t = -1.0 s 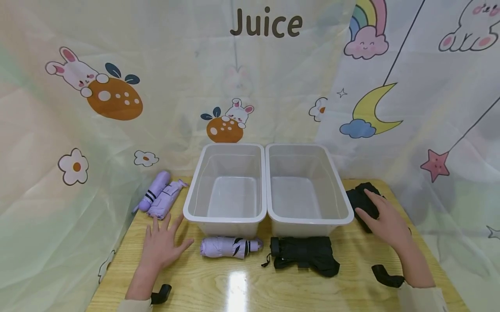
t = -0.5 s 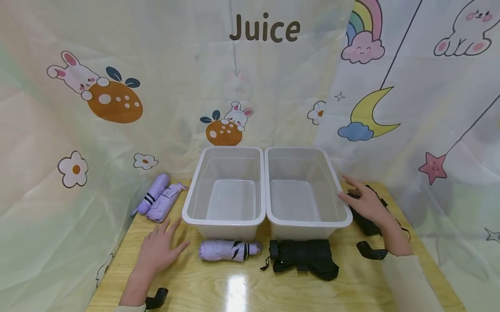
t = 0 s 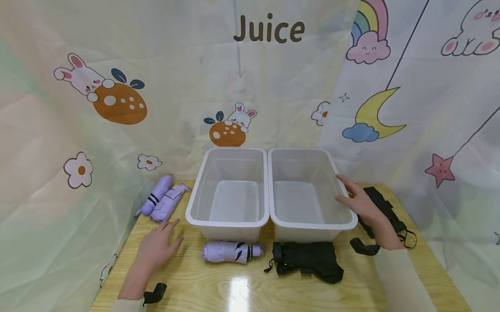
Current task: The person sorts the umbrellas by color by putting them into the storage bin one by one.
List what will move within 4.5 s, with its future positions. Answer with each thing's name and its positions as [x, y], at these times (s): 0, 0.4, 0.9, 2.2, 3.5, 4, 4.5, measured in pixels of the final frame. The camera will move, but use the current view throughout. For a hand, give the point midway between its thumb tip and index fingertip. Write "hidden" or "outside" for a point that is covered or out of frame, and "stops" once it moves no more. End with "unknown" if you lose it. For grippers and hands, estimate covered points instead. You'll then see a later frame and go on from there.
lilac folded umbrella with thin black lines: [169, 203] [169, 203] [172, 197] [175, 197] [178, 160] [204, 149] [232, 157]
left hand: [180, 229] [173, 212] [173, 196] [175, 199] [179, 162] [206, 151] [233, 160]

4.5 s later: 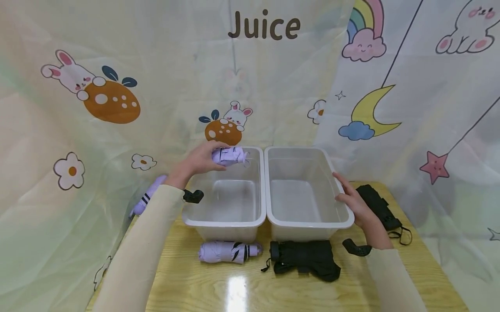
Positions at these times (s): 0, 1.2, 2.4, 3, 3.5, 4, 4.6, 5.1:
lilac folded umbrella with thin black lines: [227, 156] [240, 174] [241, 181] [234, 185] stops
lilac sleeved umbrella with black stripes: [148, 197] [148, 197] [148, 197] [148, 197] [148, 197] [148, 197] [150, 191] [153, 186]
left hand: [229, 160] [242, 176] [242, 185] [241, 178] [212, 157] [163, 167] [156, 187] [159, 188]

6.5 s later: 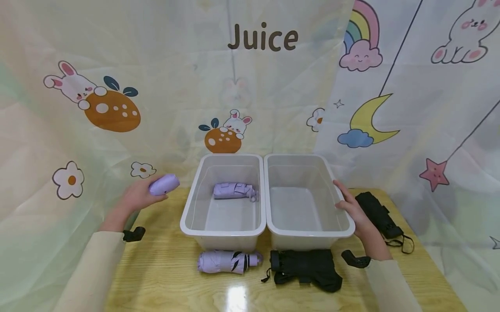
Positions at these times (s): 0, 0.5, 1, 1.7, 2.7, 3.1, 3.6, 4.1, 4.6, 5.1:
lilac sleeved umbrella with black stripes: [160, 186] [187, 174] [223, 177] [238, 182] [240, 199] [242, 198] [240, 199] [234, 209] stops
left hand: [166, 187] [196, 174] [231, 179] [241, 186] [242, 202] [244, 202] [244, 203] [242, 194] [237, 181] [212, 193]

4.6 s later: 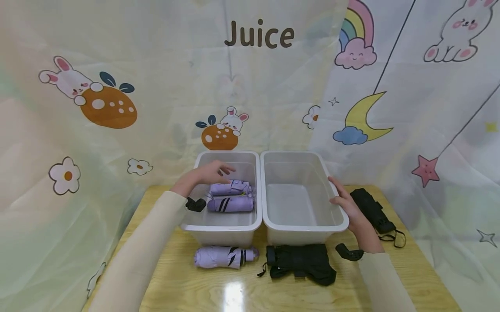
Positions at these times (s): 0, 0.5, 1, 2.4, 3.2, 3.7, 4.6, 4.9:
lilac folded umbrella with black zigzags: [226, 257] [226, 257] [226, 257] [231, 260] [231, 262] [229, 260] [226, 178] [232, 174]
left hand: [234, 177] [209, 189] [201, 238] [233, 267] [235, 266] [234, 265] [229, 182] [235, 178]

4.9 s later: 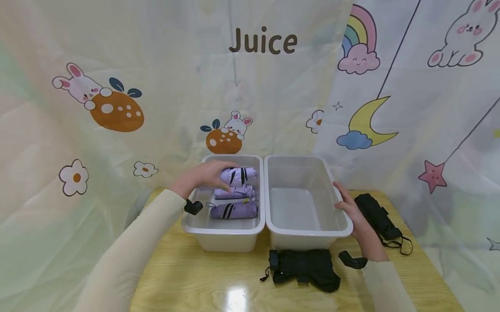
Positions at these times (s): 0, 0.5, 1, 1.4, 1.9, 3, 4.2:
lilac folded umbrella with black zigzags: [235, 177] [238, 180] [240, 187] [240, 191] [239, 193] [233, 198] [233, 198]
left hand: [238, 181] [239, 184] [246, 191] [244, 195] [243, 196] [240, 186] [197, 177]

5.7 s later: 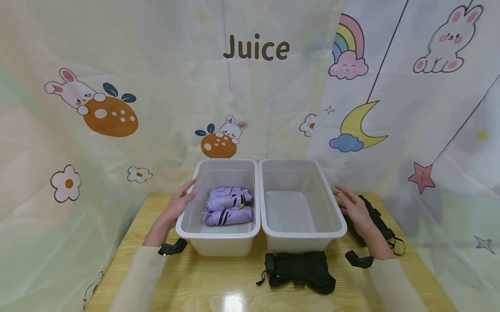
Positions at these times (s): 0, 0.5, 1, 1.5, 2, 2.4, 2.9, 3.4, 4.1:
black folded umbrella: hidden [356, 222] [353, 219] [350, 217] [347, 214] [347, 213] [356, 197] [338, 169] [298, 167]
right hand: [340, 191] [355, 211] [352, 217] [350, 219] [351, 214] [350, 213] [355, 195] [334, 169] [293, 168]

